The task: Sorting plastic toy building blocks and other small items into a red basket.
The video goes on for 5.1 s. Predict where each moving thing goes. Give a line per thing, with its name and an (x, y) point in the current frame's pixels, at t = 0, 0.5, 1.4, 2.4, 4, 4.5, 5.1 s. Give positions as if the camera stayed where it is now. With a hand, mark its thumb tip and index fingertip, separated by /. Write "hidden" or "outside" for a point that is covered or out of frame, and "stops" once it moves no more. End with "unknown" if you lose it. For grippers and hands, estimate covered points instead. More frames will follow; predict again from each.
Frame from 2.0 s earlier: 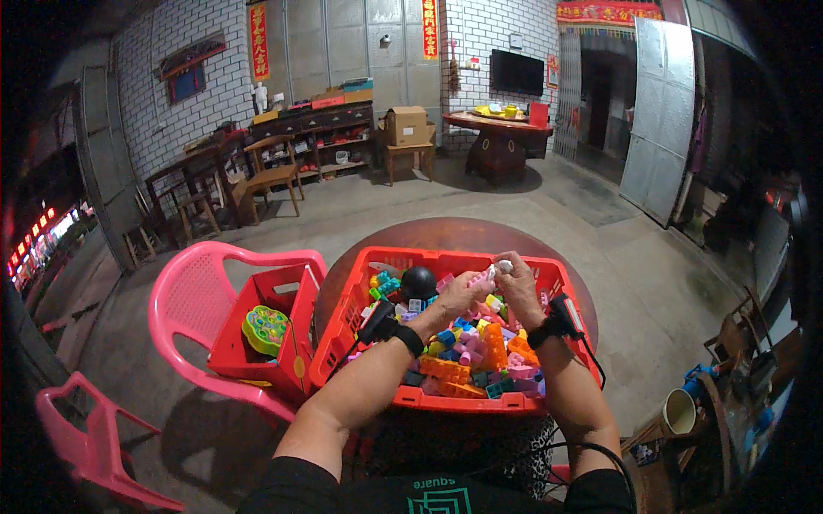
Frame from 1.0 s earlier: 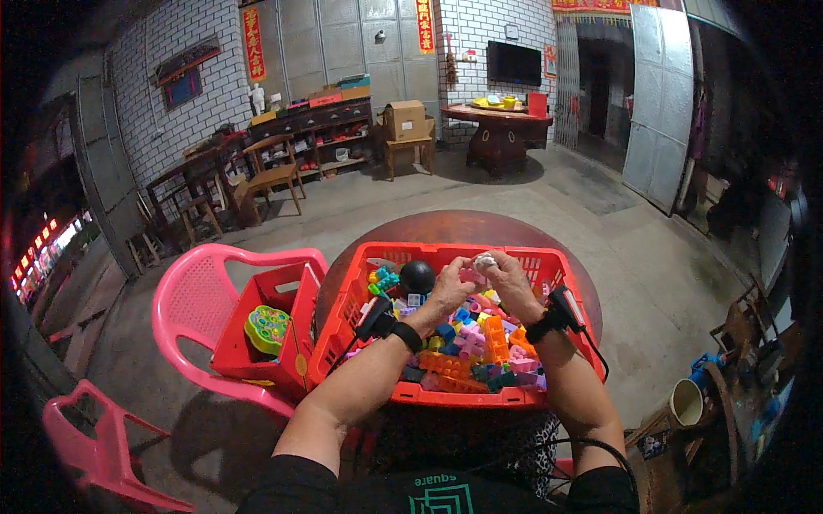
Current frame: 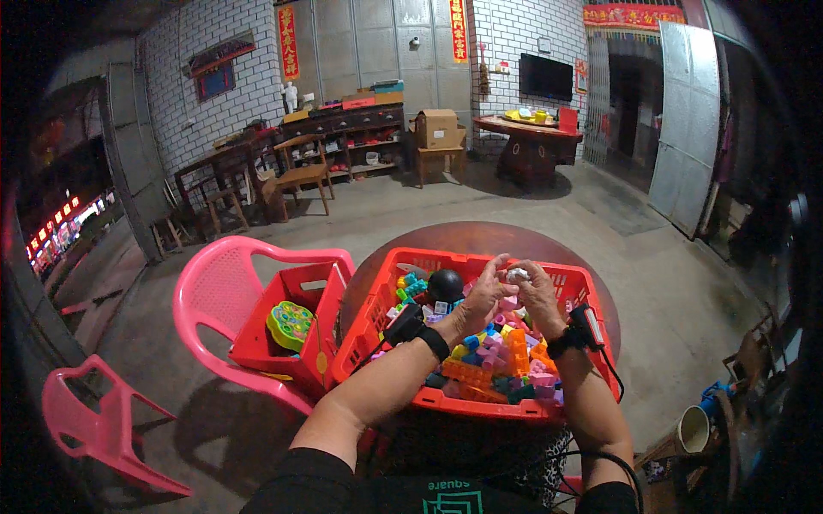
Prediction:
long pink building block: (507, 285) (508, 289) (506, 292) (497, 268) (515, 298) (511, 278) (504, 279)
left hand: (514, 296)/(509, 258) (507, 302)/(502, 257) (510, 298)/(504, 273) (504, 278)/(502, 269) (527, 317)/(514, 261) (511, 271)/(502, 253) (501, 285)/(510, 263)
right hand: (514, 279)/(511, 273) (516, 274)/(515, 276) (515, 277)/(512, 276) (527, 270)/(521, 260) (520, 278)/(524, 275) (523, 275)/(522, 274) (522, 267)/(516, 264)

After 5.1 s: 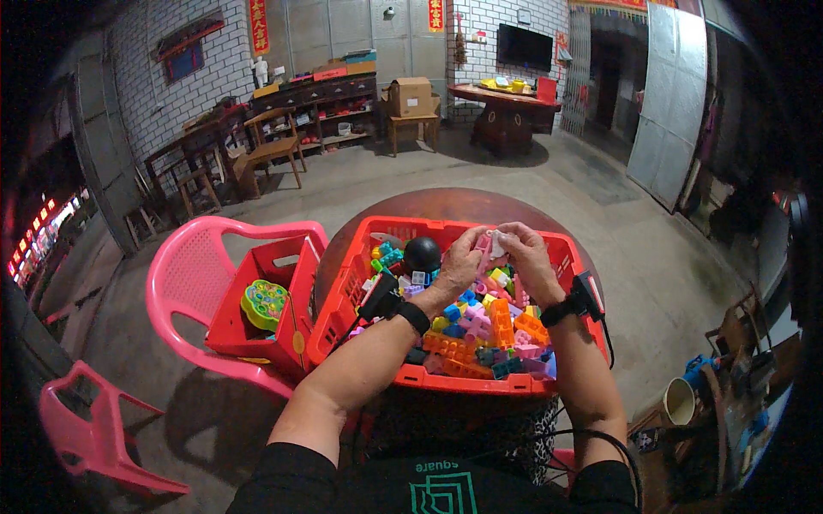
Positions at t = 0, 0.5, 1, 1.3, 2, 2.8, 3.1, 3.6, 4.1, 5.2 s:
long pink building block: (484, 247) (493, 256) (487, 256) (473, 252) (482, 249) (467, 246) (452, 234) (462, 237) (466, 234) (468, 242)
crumpled white wipe: (496, 244) (503, 242) (500, 242) (487, 246) (496, 245) (486, 251) (472, 262) (489, 242) stops
left hand: (481, 254)/(489, 230) (496, 253)/(497, 234) (481, 257)/(490, 235) (476, 246)/(473, 226) (472, 249)/(474, 246) (464, 245)/(467, 236) (448, 237)/(444, 217) (457, 243)/(453, 219) (462, 240)/(458, 219) (465, 245)/(474, 246)
right hand: (502, 234)/(496, 232) (507, 237)/(503, 237) (499, 241)/(494, 243) (486, 242)/(487, 238) (495, 241)/(492, 242) (481, 247)/(485, 247) (471, 261)/(477, 253) (485, 243)/(492, 236) stops

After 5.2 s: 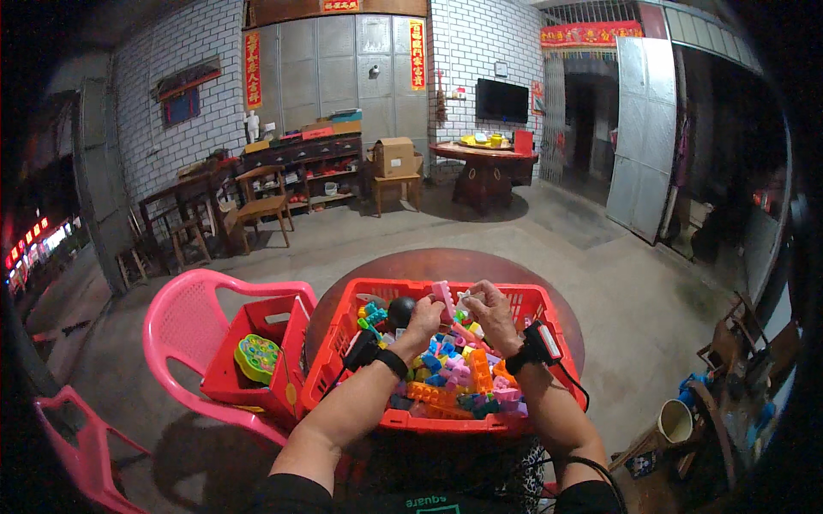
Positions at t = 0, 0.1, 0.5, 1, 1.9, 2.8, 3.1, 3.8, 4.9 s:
crumpled white wipe: (465, 299) (462, 303) (452, 309) (452, 312) (466, 298) (453, 304) (468, 305) (464, 302) (456, 311)
left hand: (443, 301)/(452, 301) (450, 307)/(460, 307) (440, 293)/(445, 288) (434, 282)/(438, 283) (453, 293)/(457, 306) (443, 290)/(442, 290) (454, 294)/(456, 292) (447, 286)/(456, 276) (448, 290)/(448, 288)
right hand: (464, 303)/(467, 297) (461, 304)/(466, 295) (454, 309)/(458, 301) (451, 312)/(455, 303) (469, 298)/(469, 298) (459, 303)/(456, 303) (465, 305)/(463, 302) (465, 300)/(458, 300) (452, 312)/(449, 316)

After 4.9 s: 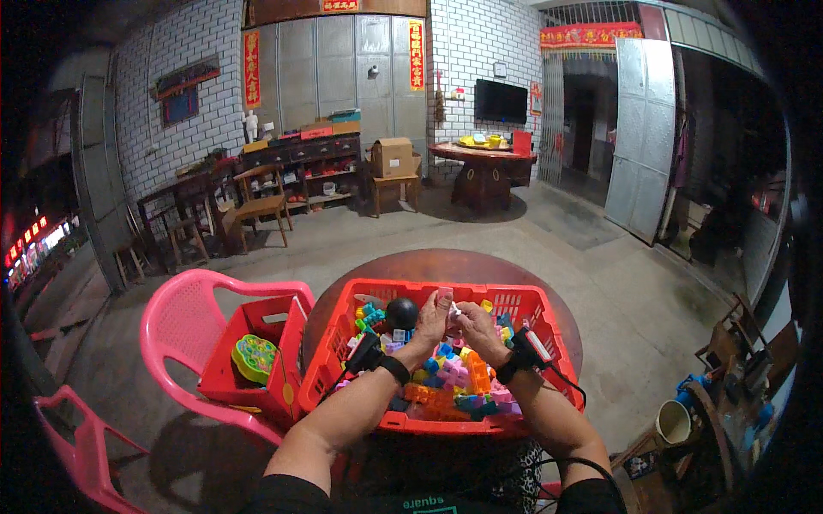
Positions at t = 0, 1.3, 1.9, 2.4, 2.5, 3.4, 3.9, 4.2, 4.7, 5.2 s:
long pink building block: (445, 301) (438, 293) (310, 266) hidden hidden hidden hidden hidden hidden hidden
crumpled white wipe: (454, 312) (445, 341) hidden hidden hidden (465, 310) (475, 301) stops
long orange building block: (477, 371) (477, 371) (477, 371) (483, 374) (483, 370) (448, 307) (460, 316) (470, 317) (460, 310) (460, 317)
left hand: (446, 291)/(446, 289) (447, 291)/(443, 294) (311, 261)/(305, 265) (288, 300)/(277, 289) (316, 286)/(309, 272) (465, 324)/(458, 308) (478, 330)/(471, 321) (482, 333)/(475, 313) (473, 321)/(465, 310) (471, 331)/(469, 314)
right hand: (451, 313)/(447, 317) (443, 341)/(446, 343) (467, 340)/(474, 340) (476, 355)/(482, 347) (477, 352)/(481, 345) (460, 311)/(457, 294) (479, 296)/(476, 290) (480, 298)/(470, 295) (473, 310)/(462, 298) (473, 298)/(470, 298)

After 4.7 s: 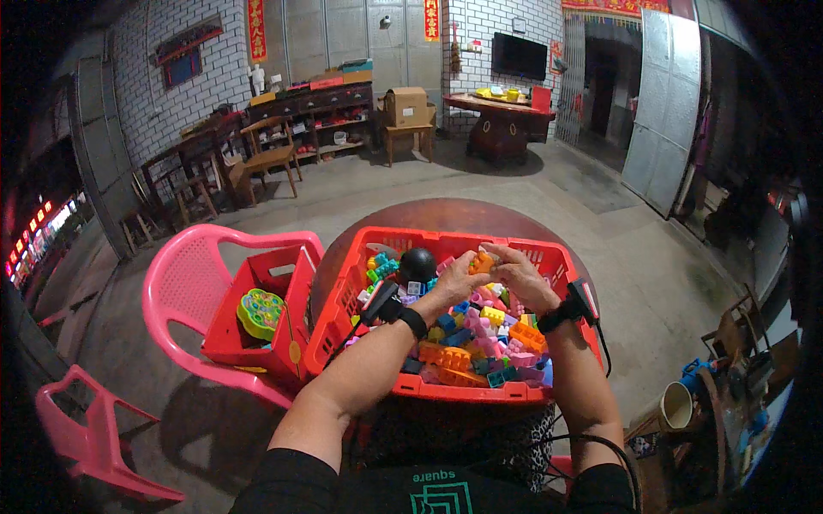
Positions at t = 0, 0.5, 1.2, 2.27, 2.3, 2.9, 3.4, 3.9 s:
crumpled white wipe: (492, 257) (494, 257) (487, 257) (495, 252) (496, 252) (507, 242) (512, 240) (494, 244)
long orange building block: (481, 263) (481, 271) (481, 273) (488, 269) (487, 271) (496, 268) (503, 274) (488, 277)
left hand: (492, 276)/(484, 264) (490, 287)/(487, 268) (487, 290)/(482, 263) (500, 282)/(490, 254) (501, 283)/(491, 253) (498, 282)/(489, 251) (497, 292)/(498, 263) (483, 290)/(486, 271)
right hand: (493, 265)/(482, 250) (494, 251)/(490, 251) (493, 260)/(483, 256) (499, 255)/(488, 251) (499, 258)/(488, 252) (508, 242)/(508, 237) (509, 243)/(511, 239) (492, 249)/(494, 246)

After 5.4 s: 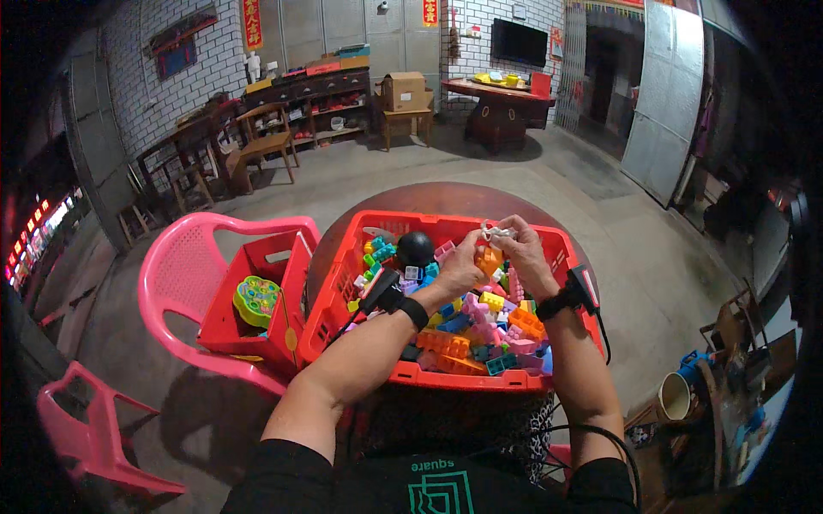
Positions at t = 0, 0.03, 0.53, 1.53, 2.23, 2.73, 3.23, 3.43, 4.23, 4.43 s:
crumpled white wipe: (498, 233) (499, 231) (486, 232) (511, 225) (478, 231) (489, 234) (496, 241) (496, 250) (522, 268) hidden
long orange building block: (489, 261) (490, 261) (484, 254) (494, 243) (469, 223) (475, 233) (476, 232) (474, 231) hidden hidden
left hand: (490, 277)/(489, 237) (491, 276)/(489, 238) (488, 265)/(478, 226) (497, 253)/(500, 223) (460, 216)/(467, 216) (467, 224)/(475, 218) (486, 243)/(465, 214) (485, 243)/(463, 210) (306, 205)/(312, 216) (410, 205)/(406, 199)
right hand: (496, 237)/(497, 231) (496, 237)/(496, 230) (490, 234)/(486, 233) (508, 222)/(509, 219) (481, 234)/(477, 229) (494, 234)/(494, 226) (491, 236)/(488, 233) (499, 236)/(495, 233) (517, 263)/(520, 260) (506, 272)/(515, 264)

